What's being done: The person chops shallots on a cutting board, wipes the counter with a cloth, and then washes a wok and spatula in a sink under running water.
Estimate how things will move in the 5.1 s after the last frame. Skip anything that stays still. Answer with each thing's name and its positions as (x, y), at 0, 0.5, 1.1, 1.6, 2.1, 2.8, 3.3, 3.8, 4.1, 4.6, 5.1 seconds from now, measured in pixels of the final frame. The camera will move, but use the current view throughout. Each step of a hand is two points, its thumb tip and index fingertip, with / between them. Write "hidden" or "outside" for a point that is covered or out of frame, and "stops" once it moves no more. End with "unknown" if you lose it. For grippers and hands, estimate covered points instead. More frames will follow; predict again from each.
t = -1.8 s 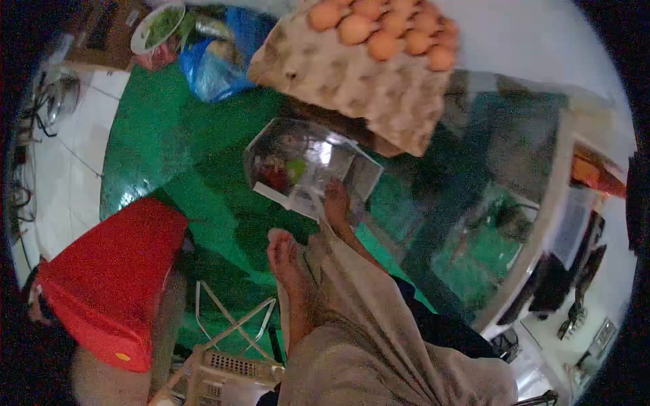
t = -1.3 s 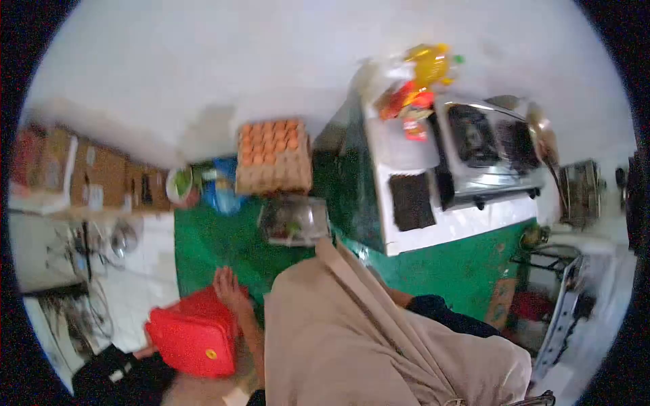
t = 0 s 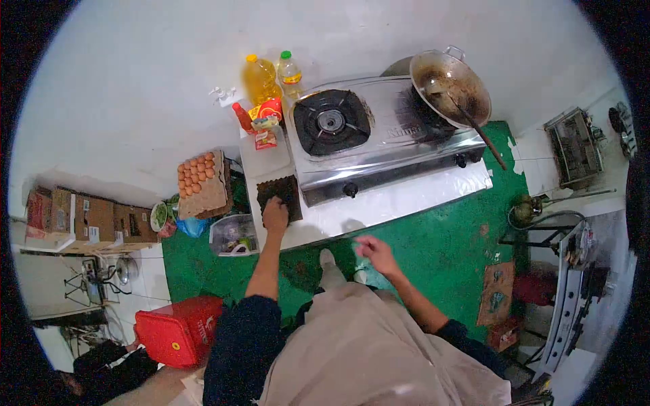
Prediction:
dark cleaning cloth: (276, 199) (354, 187) (324, 231) (376, 156) (374, 127) (371, 92) (394, 178) (403, 205) (333, 237) (304, 225) (283, 220)
left hand: (284, 206)/(278, 200) (293, 233)/(294, 222) (274, 236)/(275, 232) (306, 206)/(306, 205) (335, 217)/(334, 216) (328, 232)/(326, 231) (310, 213)/(310, 212) (299, 236)/(299, 233) (285, 244)/(286, 241) (271, 222)/(279, 218) (259, 221)/(258, 219)
right hand: (360, 247)/(357, 239) (342, 182)/(351, 166) (334, 232)/(324, 225) (391, 160)/(383, 147) (471, 135)/(472, 132) (386, 92)/(381, 80) (410, 175)/(401, 168) (403, 203)/(404, 193) (338, 248)/(330, 236) (297, 209)/(291, 204) (272, 213)/(280, 201)

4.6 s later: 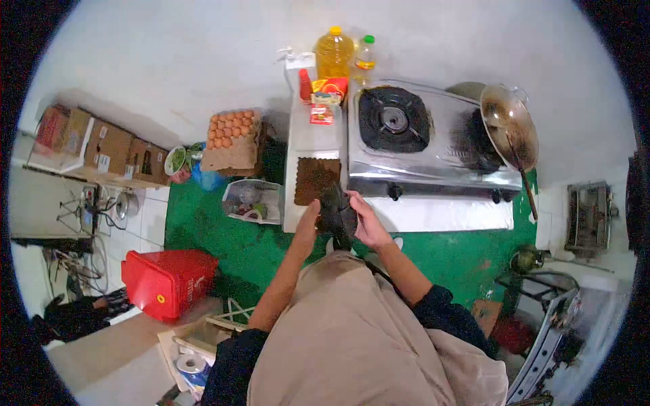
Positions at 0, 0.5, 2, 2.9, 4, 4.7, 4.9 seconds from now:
dark cleaning cloth: (337, 213) (310, 201) (302, 201) (311, 197) (318, 187) (318, 183) (315, 164)
left hand: (316, 204)/(322, 201) (302, 199)/(299, 196) (294, 201)/(289, 196) (268, 198)/(268, 192) (294, 172)/(290, 162) (303, 195)/(299, 195) (298, 161)/(293, 155)
right hand: (350, 199)/(343, 191) (319, 194)/(326, 183) (313, 208)/(313, 188) (334, 192)/(338, 184) (342, 178)/(341, 168) (330, 200)/(328, 195) (332, 168)/(332, 161)

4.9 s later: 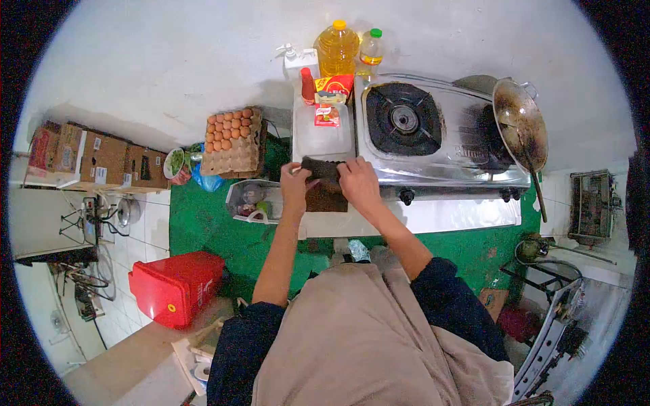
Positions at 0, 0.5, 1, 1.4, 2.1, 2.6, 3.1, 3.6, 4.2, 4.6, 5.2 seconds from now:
dark cleaning cloth: (324, 172) (329, 190) stops
metal wok: (519, 126) (519, 126) (519, 126) (519, 126) (519, 126) (519, 126) (520, 127) (520, 127) (521, 129) (556, 151) (565, 250)
long-handled metal spatula: (529, 162) (529, 162) (529, 162) (529, 162) (529, 162) (529, 162) (529, 162) (529, 162) (529, 162) (554, 185) (545, 263)
left hand: (306, 170)/(300, 163) (309, 209)/(303, 197) (334, 199)/(331, 178) (347, 212)/(339, 201) (435, 193)/(434, 186) (496, 183)/(492, 177) (526, 175)/(515, 165) (529, 175)/(515, 166) (532, 171)/(519, 162) (563, 185)/(553, 171) (573, 239)/(568, 233)
right hand: (343, 178)/(343, 171) (341, 234)/(336, 223) (452, 240)/(452, 229) (561, 230)/(562, 225) (571, 230)/(572, 225) (573, 139)/(571, 136) (536, 94)/(533, 87) (536, 95)/(533, 87) (537, 91)/(535, 90) (579, 136)/(578, 134) (580, 263)/(579, 263)

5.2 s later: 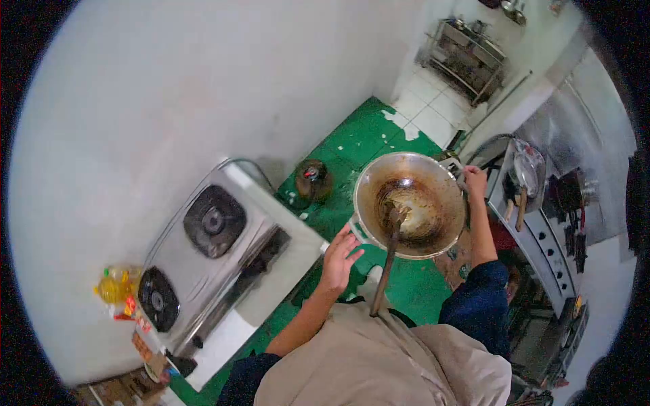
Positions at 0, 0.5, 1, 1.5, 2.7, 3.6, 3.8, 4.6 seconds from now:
metal wok: (409, 205) (419, 164) (418, 110) (454, 73) (496, 51) (481, 53) (479, 57) (484, 51)
long-handled metal spatula: (391, 252) (394, 184) (400, 107) (435, 65) (487, 43) (478, 49) (477, 55) (485, 49)
left hand: (349, 238)/(351, 225) (378, 151)/(376, 151) (384, 79)/(384, 85) (431, 43)/(431, 47) (481, 34)/(481, 35) (476, 39)/(476, 40) (477, 42)/(476, 43) (479, 44)/(478, 44)
right hand: (464, 169)/(464, 169) (465, 162)/(464, 161) (458, 123)/(458, 123) (484, 93)/(484, 93) (514, 60)/(514, 60) (493, 61)/(493, 62) (489, 66)/(489, 68) (484, 33)/(484, 33)

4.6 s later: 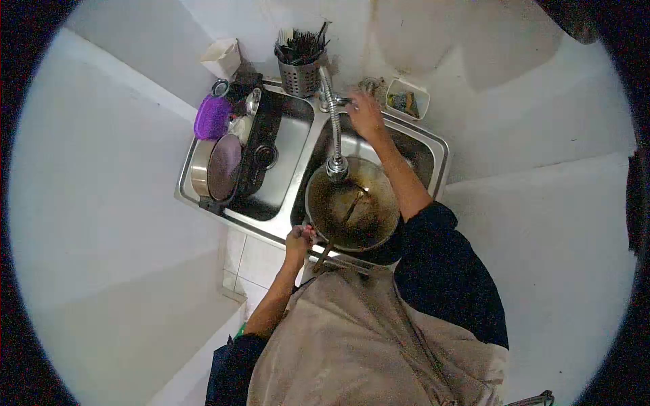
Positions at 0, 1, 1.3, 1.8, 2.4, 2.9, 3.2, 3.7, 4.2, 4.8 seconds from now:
long-handled metal spatula: (341, 225) (344, 221) (354, 222) (352, 223) (361, 240) (359, 245) (360, 252) (366, 242) (354, 212) (353, 237)
left hand: (310, 229)/(307, 230) (313, 229)/(313, 228) (312, 228)/(313, 228) (311, 227)/(311, 227) (312, 227)/(311, 228) (310, 229)/(310, 232) (311, 229)/(311, 229) (311, 229)/(312, 228) (311, 228)/(313, 228) (349, 234)/(351, 246)
right hand: (348, 109)/(351, 94) (333, 225)/(344, 231) (347, 228)/(354, 226) (359, 241)/(362, 222) (366, 253)/(368, 245) (357, 241)/(355, 240) (365, 246)/(360, 250) (365, 259)/(371, 238) (349, 222)/(356, 209) (354, 240)/(350, 240)

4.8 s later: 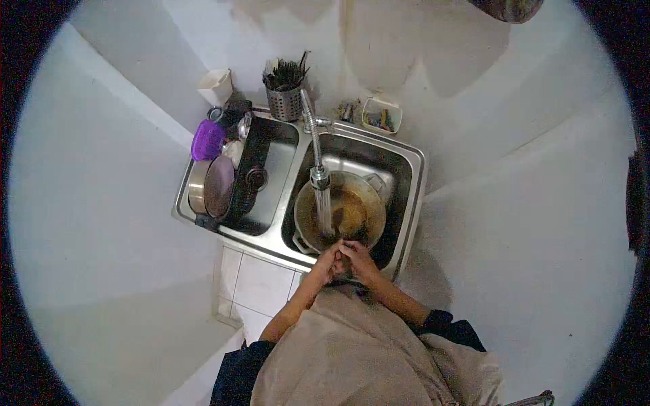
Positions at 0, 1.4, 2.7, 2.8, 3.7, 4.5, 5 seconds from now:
long-handled metal spatula: (339, 240) (349, 233) (347, 225) (347, 226) (345, 251) (332, 243) (333, 243)
gray scouring pad: (376, 119) (379, 120) (372, 167) (366, 183) (358, 195) (350, 205) (348, 201)
left hand: (337, 241)/(340, 252) (350, 247)/(352, 253) (346, 248)/(337, 245) (344, 250)/(333, 245) (334, 274)/(328, 269) (325, 270)/(322, 270) (326, 266)/(322, 264)
right hand: (341, 245)/(338, 246) (383, 113)/(380, 110) (383, 167)/(385, 166) (376, 184)/(379, 181) (357, 201)/(363, 184) (347, 209)/(354, 193) (348, 207)/(356, 193)

